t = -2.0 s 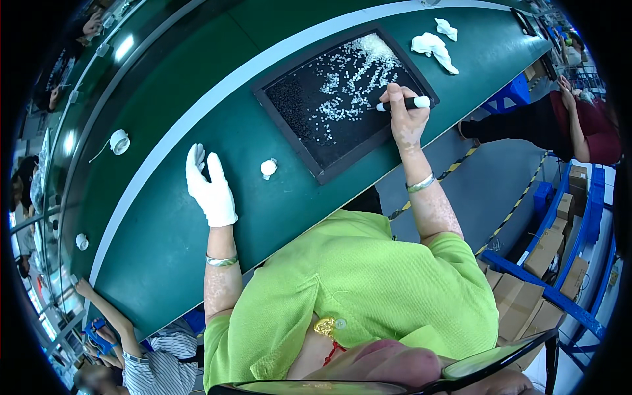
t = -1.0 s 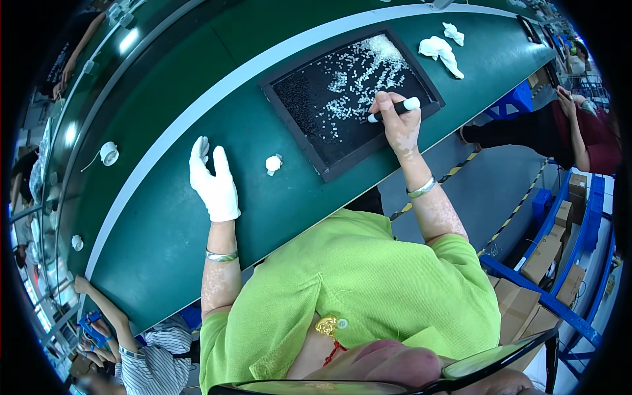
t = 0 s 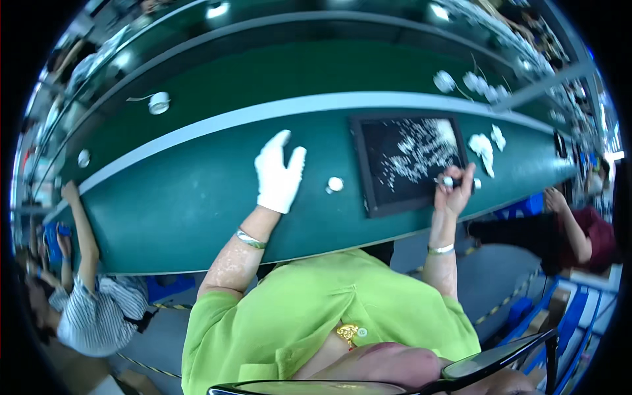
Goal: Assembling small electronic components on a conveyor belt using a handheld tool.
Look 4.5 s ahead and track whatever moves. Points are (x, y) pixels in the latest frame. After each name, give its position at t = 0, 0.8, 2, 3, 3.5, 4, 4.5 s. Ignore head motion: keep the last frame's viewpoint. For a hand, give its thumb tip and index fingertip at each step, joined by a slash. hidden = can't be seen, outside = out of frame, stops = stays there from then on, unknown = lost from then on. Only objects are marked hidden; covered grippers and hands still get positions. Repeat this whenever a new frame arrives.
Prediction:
round white component with wire: (444, 82) (444, 82) (444, 82) (444, 82) (444, 82) (444, 82) (357, 79)
left hand: (301, 152)/(288, 135) (336, 181)/(320, 150) (311, 154)/(278, 125) (321, 159)/(288, 123) (324, 157)/(300, 127) (357, 118)/(337, 78) (362, 97)/(363, 69)
right hand: (476, 169)/(459, 175) (484, 166)/(470, 177) (483, 167)/(468, 177) (481, 167)/(468, 178) (480, 169)/(467, 181) (481, 179)/(468, 191) (480, 177)/(468, 189)

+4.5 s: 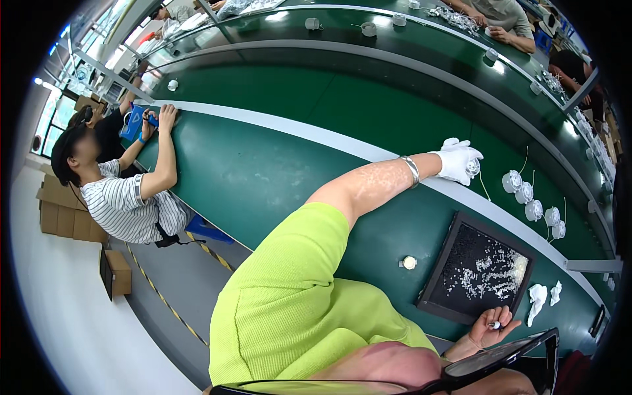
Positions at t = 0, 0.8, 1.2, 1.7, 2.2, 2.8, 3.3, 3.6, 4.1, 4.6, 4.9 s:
black and white handheld tool: (495, 325) (499, 318) (493, 311) (466, 278) (458, 269) (453, 270) (433, 278) (449, 270) (517, 267) (455, 169) (443, 156)
round white component with wire: (471, 166) (376, 217) (419, 289) (427, 280) (421, 275) (419, 273) (413, 271) (421, 267) (333, 96) (326, 87) (326, 87)
round white component with wire: (512, 182) (512, 182) (512, 182) (512, 182) (512, 182) (512, 182) (512, 182) (512, 182) (512, 182) (426, 120) hidden
round white component with wire: (524, 193) (524, 193) (524, 193) (524, 193) (524, 193) (524, 193) (524, 193) (524, 193) (524, 193) (441, 133) (432, 133)
round white component with wire: (534, 210) (534, 210) (534, 210) (534, 210) (534, 210) (534, 210) (534, 210) (534, 210) (534, 210) (452, 158) (441, 152)
left hand: (465, 187)/(479, 160) (386, 211)/(386, 176) (410, 278)/(427, 247) (417, 278)/(428, 252) (419, 276)/(426, 254) (420, 276)/(429, 256) (414, 277)/(422, 263) (421, 279)/(429, 255) (340, 92)/(322, 80) (424, 159)/(441, 123) (428, 154)/(437, 138)
right hand: (520, 321)/(502, 327) (525, 317)/(508, 321) (529, 310)/(501, 313) (504, 274)/(465, 275) (484, 259)/(456, 267) (470, 262)/(445, 268) (425, 253)/(422, 267) (443, 247)/(435, 264) (505, 253)/(509, 243) (440, 175)/(460, 152) (433, 164)/(447, 146)

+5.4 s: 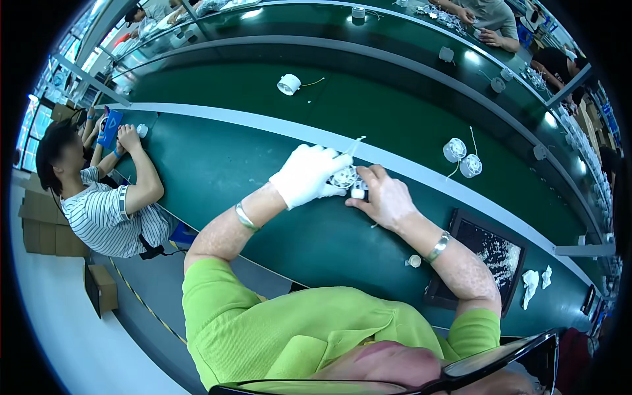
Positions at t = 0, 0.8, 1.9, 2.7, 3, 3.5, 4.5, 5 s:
black and white handheld tool: (360, 189) (466, 165) (408, 200) (502, 312) (499, 299) (497, 298) (495, 295) (503, 288)
round white component with wire: (454, 150) (454, 150) (396, 259) (431, 246) (432, 246) (430, 246) (430, 247) (437, 263)
round white component with wire: (471, 166) (462, 159) (405, 200) stops
left hand: (341, 188)/(347, 164) (430, 167)/(434, 121) (388, 270)/(401, 239) (413, 251)/(428, 226) (415, 253)/(428, 223) (413, 253)/(426, 225) (416, 255)/(427, 228) (426, 272)/(439, 247)
right hand: (352, 204)/(362, 170) (454, 172)/(471, 153) (394, 215)/(410, 187) (511, 304)/(499, 302) (506, 286)/(493, 288) (501, 283)/(491, 287) (495, 283)/(488, 284) (520, 284)/(502, 283)

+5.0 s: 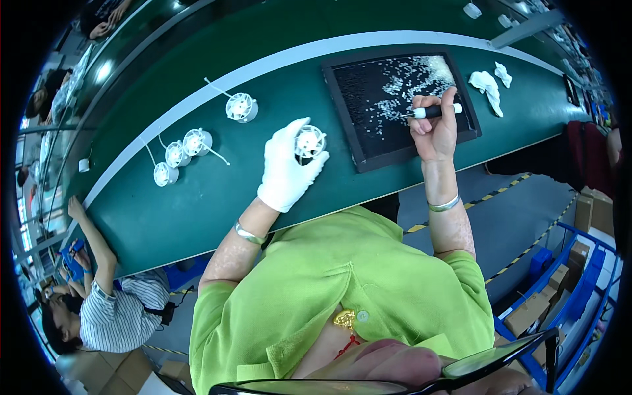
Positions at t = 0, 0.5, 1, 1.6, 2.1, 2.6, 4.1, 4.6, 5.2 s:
black and white handheld tool: (436, 111) (353, 106) (342, 113) (331, 140) (379, 119) (450, 132) (438, 129) (438, 128) (446, 124)
round white component with wire: (309, 141) (320, 143) (319, 146) (312, 152) (314, 140) (242, 34) (130, 105) stops
round white component with wire: (241, 108) (241, 108) (241, 108) (241, 108) (241, 108) (241, 108) (244, 111) (246, 110) (308, 143)
left hand: (320, 155)/(307, 122) (329, 160)/(316, 125) (329, 157)/(315, 125) (325, 156)/(315, 140) (328, 155)/(315, 121) (258, 29)/(243, 26) (263, 117)/(232, 97) (265, 114)/(232, 98) (325, 158)/(308, 127)
right hand: (458, 93)/(427, 105) (376, 74)/(348, 103) (350, 88)/(336, 117) (300, 130)/(313, 141) (366, 96)/(366, 125) (488, 126)/(441, 128) (423, 108)/(423, 119) (427, 107)/(421, 120) (471, 106)/(436, 120)

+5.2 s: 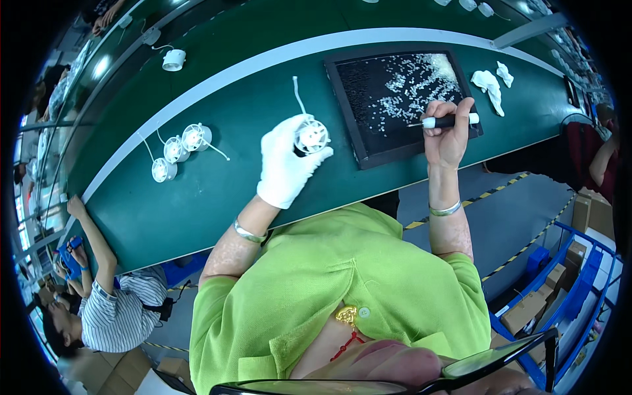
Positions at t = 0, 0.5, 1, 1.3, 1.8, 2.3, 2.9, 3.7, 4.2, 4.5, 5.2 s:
black and white handheld tool: (449, 120) (362, 108) (350, 112) (347, 114) (330, 140) (420, 114) (451, 127) (438, 127) (438, 124) (434, 122) (368, 102)
round white component with wire: (311, 137) (323, 139) (323, 141) (322, 141) (317, 147) (319, 113) (226, 89) (157, 81) stops
round white component with wire: outside outside outside outside outside outside outside (269, 9) (322, 106) (326, 135) (329, 129)
left hand: (327, 153)/(311, 121) (335, 152)/(320, 123) (335, 149)/(323, 124) (333, 147)/(323, 125) (331, 151)/(320, 139) (332, 127)/(308, 90) (254, 15)/outside (268, 18)/(239, 14) (313, 130)/(290, 98) (328, 151)/(313, 122) (343, 142)/(329, 119)
right hand: (474, 103)/(440, 117) (386, 78)/(353, 105) (359, 90)/(342, 115) (345, 99)/(335, 124) (301, 127)/(316, 137) (446, 95)/(404, 116) (443, 108)/(435, 116) (421, 106)/(422, 119) (424, 106)/(421, 120) (418, 107)/(418, 120) (385, 73)/(362, 98)

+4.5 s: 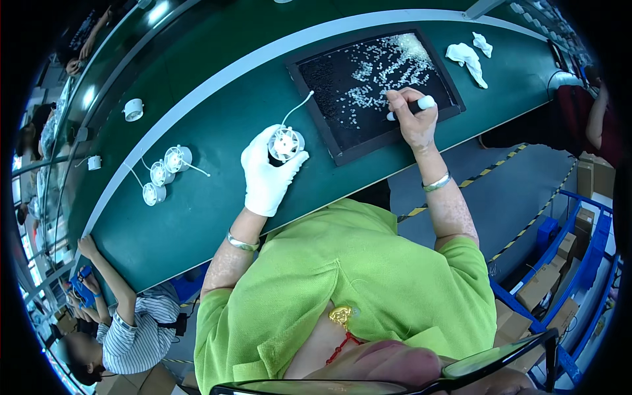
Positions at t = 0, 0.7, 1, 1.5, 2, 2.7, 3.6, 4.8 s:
black and white handheld tool: (411, 109) (331, 100) (330, 101) (325, 123) (323, 117) (469, 112) (441, 97) (429, 103)
round white component with wire: (286, 144) (291, 137) (295, 135) (299, 135) (302, 133) (174, 68) (186, 67) (186, 67)
round white component with wire: outside outside outside outside outside outside (292, 53) (303, 97)
left hand: (303, 156)/(283, 128) (317, 144)/(299, 123) (321, 140)/(305, 121) (323, 141)/(311, 125) (328, 142)/(314, 131) (196, 58)/(166, 55) (271, 75)/(248, 53) (290, 128)/(266, 106)
right hand: (391, 95)/(394, 108) (344, 66)/(325, 96) (337, 73)/(325, 101) (292, 121)/(312, 129) (298, 106)/(311, 124) (496, 106)/(464, 108) (426, 81)/(426, 90) (413, 88)/(414, 105)

